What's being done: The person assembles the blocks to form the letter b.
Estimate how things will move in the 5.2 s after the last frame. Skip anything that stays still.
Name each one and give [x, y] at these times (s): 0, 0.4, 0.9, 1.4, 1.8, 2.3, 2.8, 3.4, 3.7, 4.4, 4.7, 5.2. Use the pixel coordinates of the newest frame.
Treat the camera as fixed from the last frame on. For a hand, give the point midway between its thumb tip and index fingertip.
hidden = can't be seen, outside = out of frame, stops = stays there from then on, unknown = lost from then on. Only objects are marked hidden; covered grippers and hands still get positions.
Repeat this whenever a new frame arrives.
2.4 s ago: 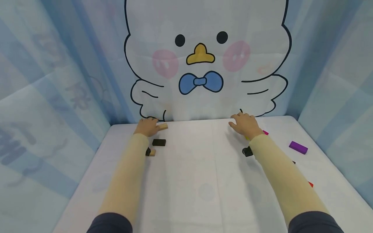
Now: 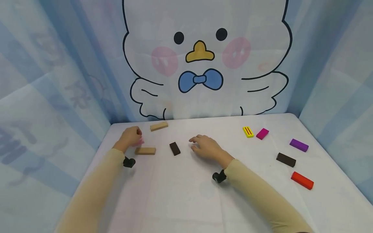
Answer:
dark brown block: [175, 149] [175, 149] [178, 151] [184, 153] [191, 157] [194, 161] [194, 162] stops
light pink block: [140, 142] [137, 141] [138, 142] [144, 141] [151, 141] [164, 141] [171, 142] [181, 144] [187, 146] [194, 149] stops
left hand: [143, 135] [136, 138] [140, 139] [144, 139] [151, 139] [163, 139] [171, 139] [181, 141] [186, 143] [193, 146] [195, 148] [195, 150]
right hand: [192, 144] [178, 150] [181, 152] [188, 156] [193, 160] [196, 164] [196, 166] [197, 167] [197, 166] [197, 168] stops

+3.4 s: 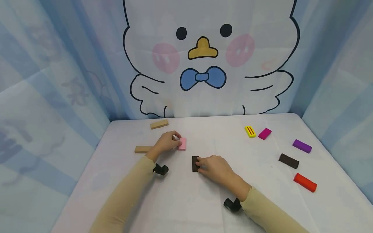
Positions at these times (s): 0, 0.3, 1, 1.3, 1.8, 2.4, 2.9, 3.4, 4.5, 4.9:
light pink block: [182, 144] [188, 145] [195, 149] [197, 151] stops
natural wooden block: [144, 150] [144, 150] [144, 150] [144, 150] [144, 150] [144, 150] [144, 150] [151, 149] [155, 144] [161, 140]
left hand: [182, 140] [187, 142] [194, 146] [196, 148] [196, 149] [181, 143] [151, 143] [147, 148] [152, 146] [160, 140]

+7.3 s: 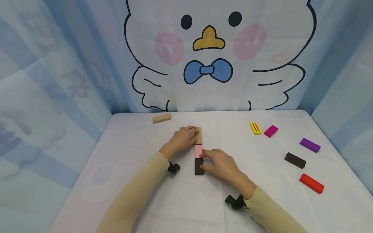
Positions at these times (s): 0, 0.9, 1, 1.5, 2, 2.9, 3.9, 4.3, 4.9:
natural wooden block: [162, 118] [162, 118] [162, 118] [162, 118] [162, 118] [167, 120] [182, 121] [185, 120] [190, 120]
left hand: [199, 135] [199, 135] [197, 133] [177, 122] [158, 116] [164, 120] [181, 120] [185, 120] [190, 119]

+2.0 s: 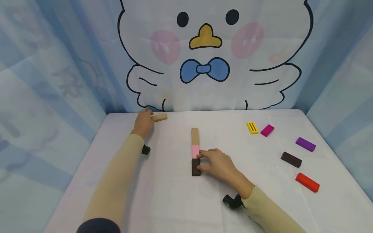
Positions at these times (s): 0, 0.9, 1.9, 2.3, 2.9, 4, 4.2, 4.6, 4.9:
natural wooden block: [159, 118] [164, 120] [178, 121] [182, 120] [186, 119] [194, 121] stops
left hand: [154, 116] [161, 120] [178, 120] [181, 120] [187, 119] [194, 121] [195, 122] [195, 125] [196, 131]

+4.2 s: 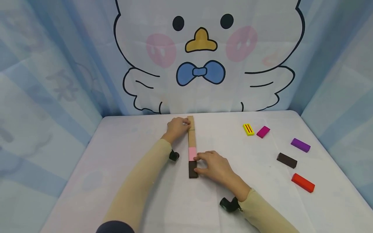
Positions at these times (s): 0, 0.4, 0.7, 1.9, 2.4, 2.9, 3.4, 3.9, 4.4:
yellow block with red stripes: [248, 129] [248, 129] [248, 129] [248, 129] [248, 129] [241, 131] [228, 135] [218, 136] [210, 137]
left hand: [192, 124] [192, 127] [192, 133] [194, 147] [194, 146] unknown
right hand: [196, 164] [196, 166] [195, 167] [230, 142] [248, 131] [241, 133] [230, 137] [221, 135] [213, 136]

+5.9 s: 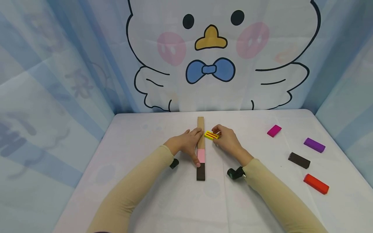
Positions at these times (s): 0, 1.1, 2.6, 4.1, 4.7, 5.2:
magenta block: [274, 131] hidden [248, 135] [224, 144] stops
right hand: [214, 135] [267, 127] [251, 135] [229, 141] [226, 142] [221, 140]

